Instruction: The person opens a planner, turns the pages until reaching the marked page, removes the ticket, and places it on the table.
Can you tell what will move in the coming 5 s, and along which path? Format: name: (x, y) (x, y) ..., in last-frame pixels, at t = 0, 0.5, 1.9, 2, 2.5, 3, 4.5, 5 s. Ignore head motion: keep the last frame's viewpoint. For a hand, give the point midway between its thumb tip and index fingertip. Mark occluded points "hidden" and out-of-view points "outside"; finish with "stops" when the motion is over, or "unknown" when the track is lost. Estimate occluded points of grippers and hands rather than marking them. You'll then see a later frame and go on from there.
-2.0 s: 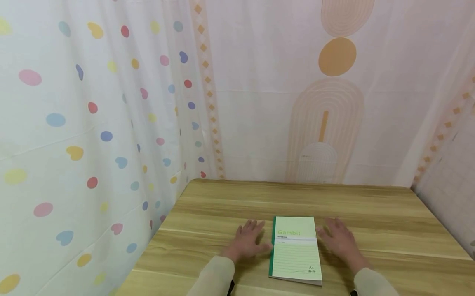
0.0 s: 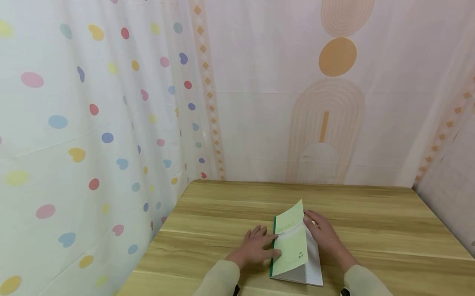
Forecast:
green-covered lined notebook: (294, 248) (292, 250) (280, 250) stops
left hand: (268, 241) (270, 216) (234, 231) (235, 235) unknown
right hand: (293, 213) (274, 215) (294, 242) (294, 242) (297, 234) (301, 229) stops

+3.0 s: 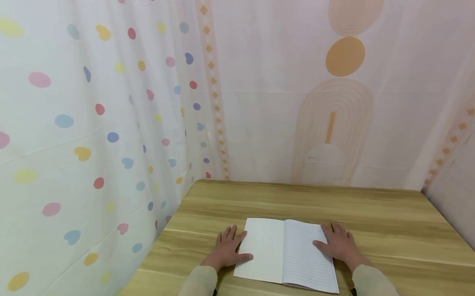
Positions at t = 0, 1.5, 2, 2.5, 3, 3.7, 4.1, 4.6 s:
right hand: (305, 232) (306, 232) (303, 231) (302, 213) (276, 217) (269, 244) (292, 233) (308, 229)

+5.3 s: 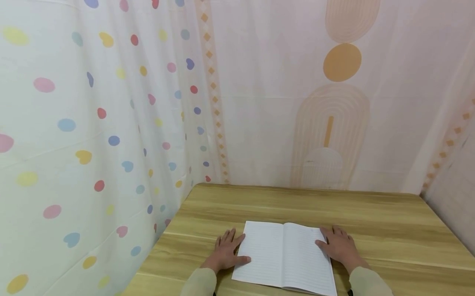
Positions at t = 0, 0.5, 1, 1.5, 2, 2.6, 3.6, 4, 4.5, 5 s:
right hand: (307, 233) (306, 233) (305, 233) (303, 229) (309, 225) (300, 224) (261, 267) (268, 255) (291, 235) (301, 232)

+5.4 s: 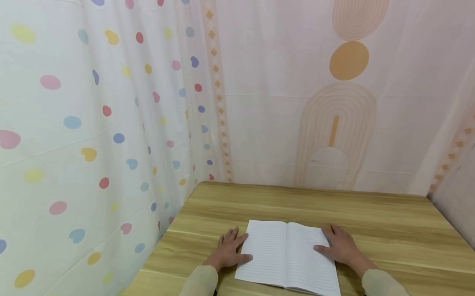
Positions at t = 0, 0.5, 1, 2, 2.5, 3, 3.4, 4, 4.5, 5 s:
right hand: (306, 236) (306, 235) (307, 232) (311, 227) (309, 219) (306, 224) (303, 221) (264, 261) (266, 268) (278, 254)

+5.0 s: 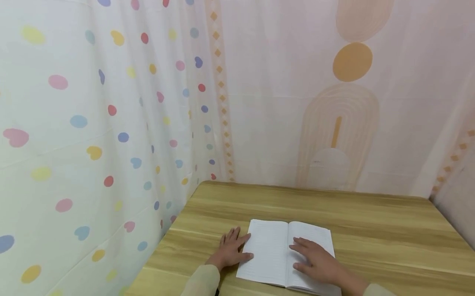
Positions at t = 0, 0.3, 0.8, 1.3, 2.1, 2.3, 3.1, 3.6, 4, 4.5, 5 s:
right hand: (280, 254) (292, 245) (309, 235) (309, 236) (308, 240) (308, 240) (302, 232) (302, 215) (292, 212) (266, 260) (274, 254)

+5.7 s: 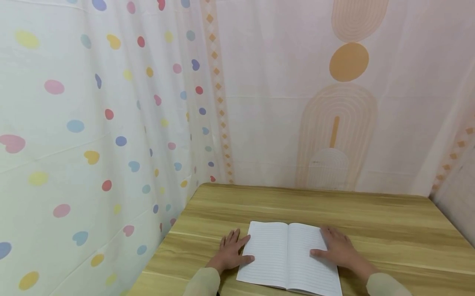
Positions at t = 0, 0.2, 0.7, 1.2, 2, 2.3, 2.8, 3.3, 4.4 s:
right hand: (303, 237) (307, 238) (309, 241) (306, 242) (305, 230) (306, 223) (288, 220) (268, 264) (286, 247)

